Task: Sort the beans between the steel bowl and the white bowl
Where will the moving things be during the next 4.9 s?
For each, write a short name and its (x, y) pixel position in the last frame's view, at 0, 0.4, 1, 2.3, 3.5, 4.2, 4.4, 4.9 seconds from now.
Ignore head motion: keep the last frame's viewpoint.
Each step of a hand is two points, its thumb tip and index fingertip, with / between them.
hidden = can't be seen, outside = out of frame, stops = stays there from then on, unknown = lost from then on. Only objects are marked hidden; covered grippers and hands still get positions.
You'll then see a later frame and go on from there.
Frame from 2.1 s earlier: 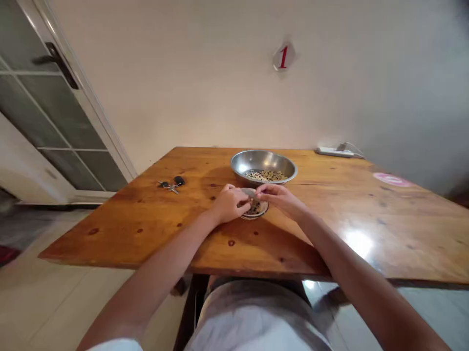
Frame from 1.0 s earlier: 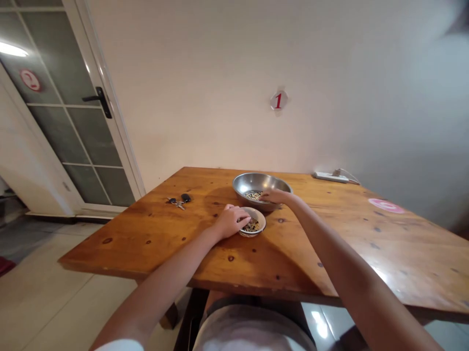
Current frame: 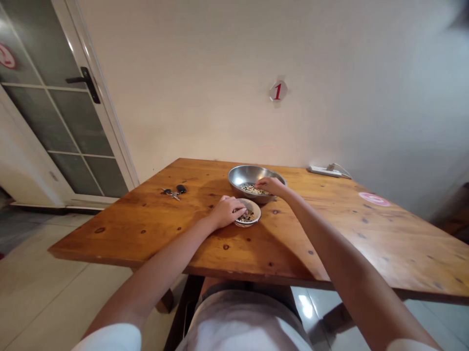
small handful of yellow and black beans: (257, 185) (254, 191) (249, 200) stops
right hand: (257, 187)/(255, 189) (255, 192)/(250, 188) (252, 199)/(247, 199) (252, 203)/(247, 200) (250, 204)/(246, 200) (252, 202)/(246, 200) (250, 206)/(245, 202) (251, 202)/(248, 201)

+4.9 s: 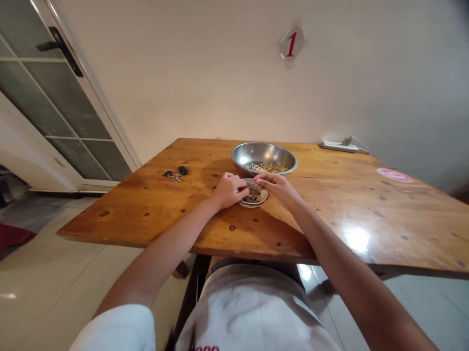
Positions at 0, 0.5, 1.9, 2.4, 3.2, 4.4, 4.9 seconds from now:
left hand: (249, 190)/(248, 194) (252, 187)/(252, 185) (251, 188)/(251, 189) (251, 189)/(251, 190) (250, 187)/(249, 190) (253, 185)/(251, 186) (249, 180)/(248, 181)
right hand: (258, 181)/(254, 180) (255, 183)/(253, 183) (260, 179)/(257, 175) (258, 181)/(253, 179) (256, 185)/(252, 179) (261, 158)/(260, 158) unknown

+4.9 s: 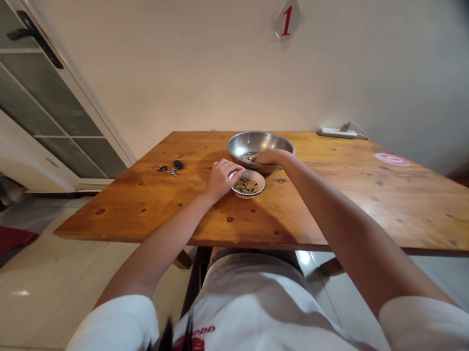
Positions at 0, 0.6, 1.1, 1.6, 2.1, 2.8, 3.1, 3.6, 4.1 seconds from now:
small handful of yellow and black beans: hidden hidden hidden (252, 151) (256, 166) (254, 169) (253, 174) stops
left hand: (245, 171)/(244, 172) (244, 171)/(244, 172) (245, 171)/(244, 172) (245, 171)/(243, 173) (245, 173)/(241, 179) (249, 180)/(243, 189) (248, 183)/(240, 193) (246, 182)/(238, 192) (246, 182)/(237, 191)

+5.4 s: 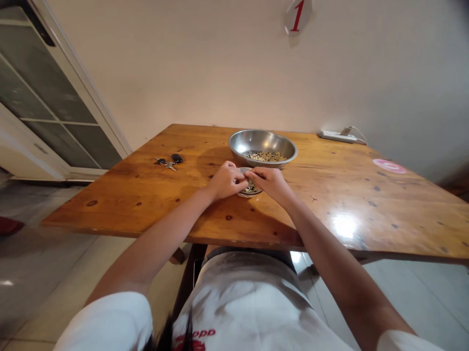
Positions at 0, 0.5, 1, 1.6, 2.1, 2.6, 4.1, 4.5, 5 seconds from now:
small handful of yellow and black beans: (250, 175) (255, 171) (257, 168) (262, 169) (265, 170) (259, 169) stops
left hand: (246, 181)/(238, 188) (250, 176)/(243, 183) (252, 175)/(244, 182) (252, 175)/(249, 172) (248, 175)/(249, 175) (246, 171)/(247, 173) (248, 176)/(247, 178) stops
right hand: (247, 173)/(252, 184) (253, 166)/(253, 178) (256, 166)/(254, 173) (254, 167)/(253, 172) (254, 167)/(252, 171) (253, 169)/(249, 168) stops

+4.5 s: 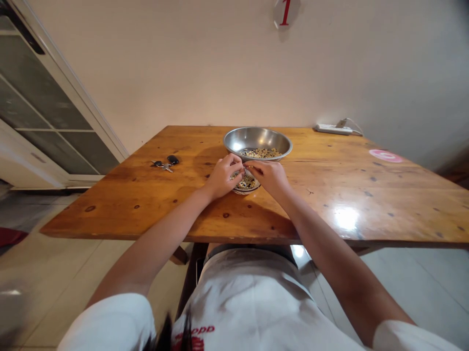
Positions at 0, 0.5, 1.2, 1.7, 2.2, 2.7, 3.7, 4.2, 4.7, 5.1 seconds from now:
small handful of yellow and black beans: (253, 169) (254, 167) (257, 162) (256, 163) (255, 165) (256, 167) (267, 166) (263, 160) (254, 160) (253, 160)
right hand: (250, 168)/(242, 166) (250, 167)/(243, 164) (252, 161)/(248, 159) (249, 164)/(247, 164) (254, 157)/(246, 163) (255, 156)/(246, 167) (266, 149)/(271, 162) (263, 151)/(259, 155) (257, 158)/(253, 151) (255, 157)/(250, 154)

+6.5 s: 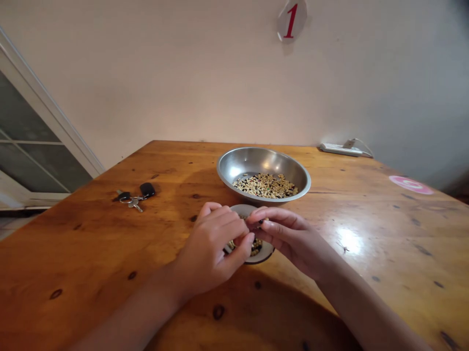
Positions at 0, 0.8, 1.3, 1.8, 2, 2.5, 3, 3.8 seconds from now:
small handful of yellow and black beans: (259, 224) (253, 221) (250, 219) (252, 217) (261, 216) (265, 210) (269, 212) (258, 220)
left hand: (248, 233)/(240, 249) (248, 227)/(240, 235) (249, 225)/(248, 220) (247, 227)/(249, 230) (247, 226)/(252, 228) (248, 226)/(252, 228) (245, 224)/(249, 225) (242, 223)/(247, 223)
right hand: (265, 225)/(259, 220) (259, 214)/(252, 217) (254, 220)/(245, 220) (258, 215)/(241, 208) (268, 206)/(249, 203) (269, 207)/(263, 194) (270, 208)/(265, 203) (262, 217)/(260, 214)

